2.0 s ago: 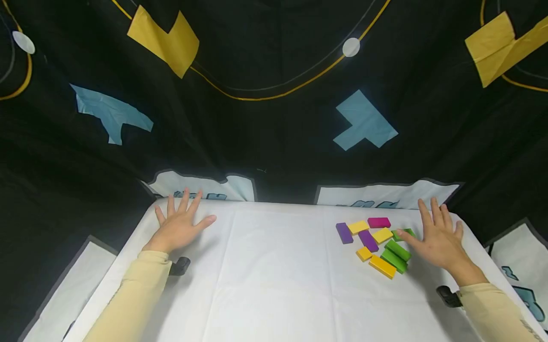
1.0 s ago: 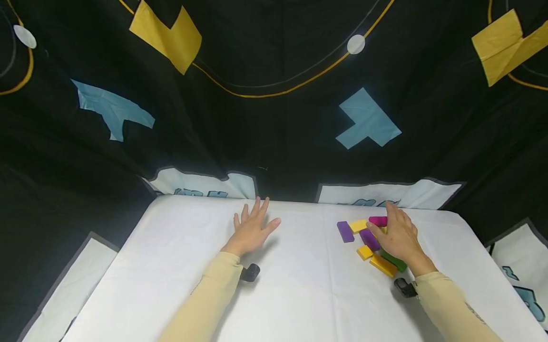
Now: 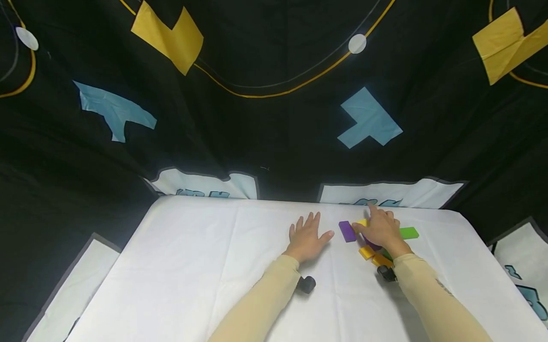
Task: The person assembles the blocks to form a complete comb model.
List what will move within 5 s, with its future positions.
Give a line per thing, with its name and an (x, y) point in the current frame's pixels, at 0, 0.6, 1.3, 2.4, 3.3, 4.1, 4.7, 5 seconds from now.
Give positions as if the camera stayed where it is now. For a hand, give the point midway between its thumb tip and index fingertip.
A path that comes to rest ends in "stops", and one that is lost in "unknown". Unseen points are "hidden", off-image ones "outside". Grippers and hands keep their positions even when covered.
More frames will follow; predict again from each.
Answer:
purple rectangular block: (347, 231) (347, 231) (347, 231) (347, 230) (334, 229) (314, 226) (295, 225) (295, 226)
left hand: (317, 221) (329, 224) (336, 226) (339, 227) (330, 226) (311, 225) (293, 224) (292, 226)
right hand: (354, 214) (352, 222) stops

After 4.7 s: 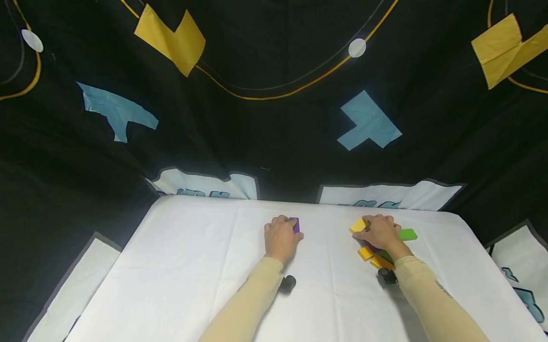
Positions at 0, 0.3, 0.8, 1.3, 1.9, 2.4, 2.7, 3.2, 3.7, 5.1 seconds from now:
yellow rectangular block: (358, 225) (358, 225) (357, 224) (357, 224) (353, 220) (338, 212) (325, 209) (311, 205) (302, 205) (296, 211)
right hand: (352, 227) (351, 226) (350, 226) (350, 224) (346, 219) (332, 212) (320, 209) (305, 205) (296, 205) (290, 209)

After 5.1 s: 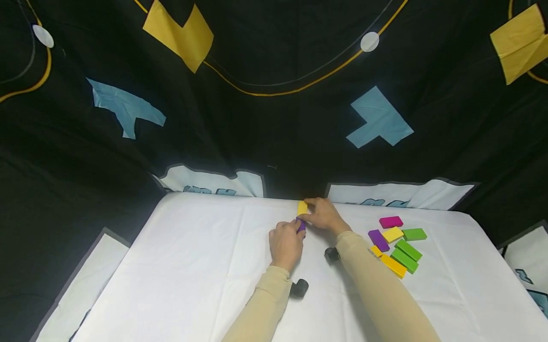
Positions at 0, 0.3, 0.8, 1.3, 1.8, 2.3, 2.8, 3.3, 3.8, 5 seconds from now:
purple rectangular block: (378, 240) (378, 240) (378, 240) (378, 240) (378, 240) (378, 240) (378, 240) (378, 240) (379, 239) (368, 230)
right hand: (296, 207) (297, 206) (296, 207) (296, 207) (296, 206) (306, 207) (346, 217) (367, 232) (370, 237) (359, 229)

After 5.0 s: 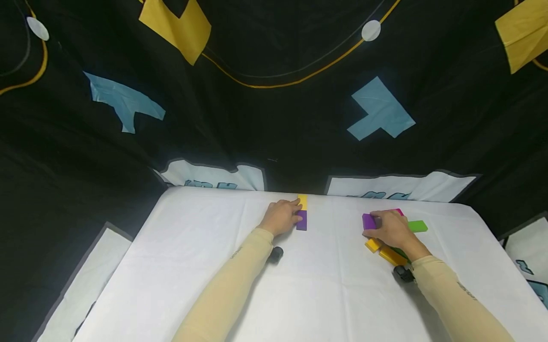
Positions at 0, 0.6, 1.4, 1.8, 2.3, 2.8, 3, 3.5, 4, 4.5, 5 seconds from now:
purple rectangular block: (369, 223) (360, 218) (334, 228) (320, 232) (312, 237) (303, 240) stops
right hand: (360, 222) (351, 217) (326, 228) (312, 232) (303, 238) (294, 241) (292, 242) (291, 242) (293, 244) (294, 242) (294, 240)

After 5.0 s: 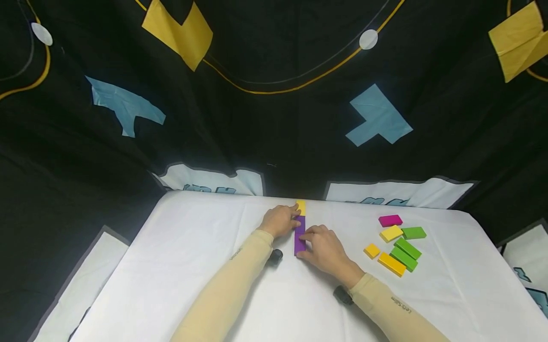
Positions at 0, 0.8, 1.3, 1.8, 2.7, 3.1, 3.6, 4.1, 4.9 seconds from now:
small orange-yellow square block: (372, 251) (372, 251) (372, 251) (372, 251) (372, 250) (368, 249) (367, 248) (366, 248) (351, 249)
right hand: (292, 245) (306, 234) (340, 234) (365, 237) (364, 251) (361, 249) (358, 247) (357, 248) (342, 248)

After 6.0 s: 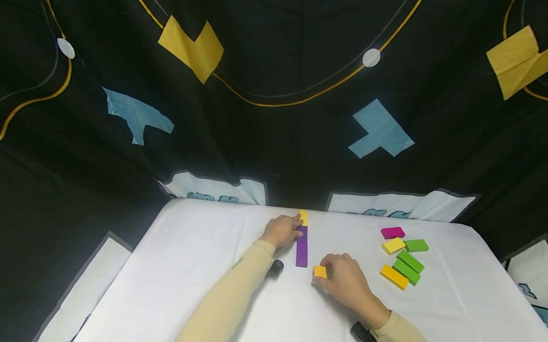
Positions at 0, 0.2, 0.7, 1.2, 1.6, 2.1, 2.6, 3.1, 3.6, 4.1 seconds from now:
small orange-yellow square block: (319, 273) (316, 273) (306, 275) (302, 275) (302, 275) (301, 275) (301, 272) stops
right hand: (310, 273) (306, 272) (296, 274) (292, 276) (293, 275) (294, 275) (294, 272) (295, 270) stops

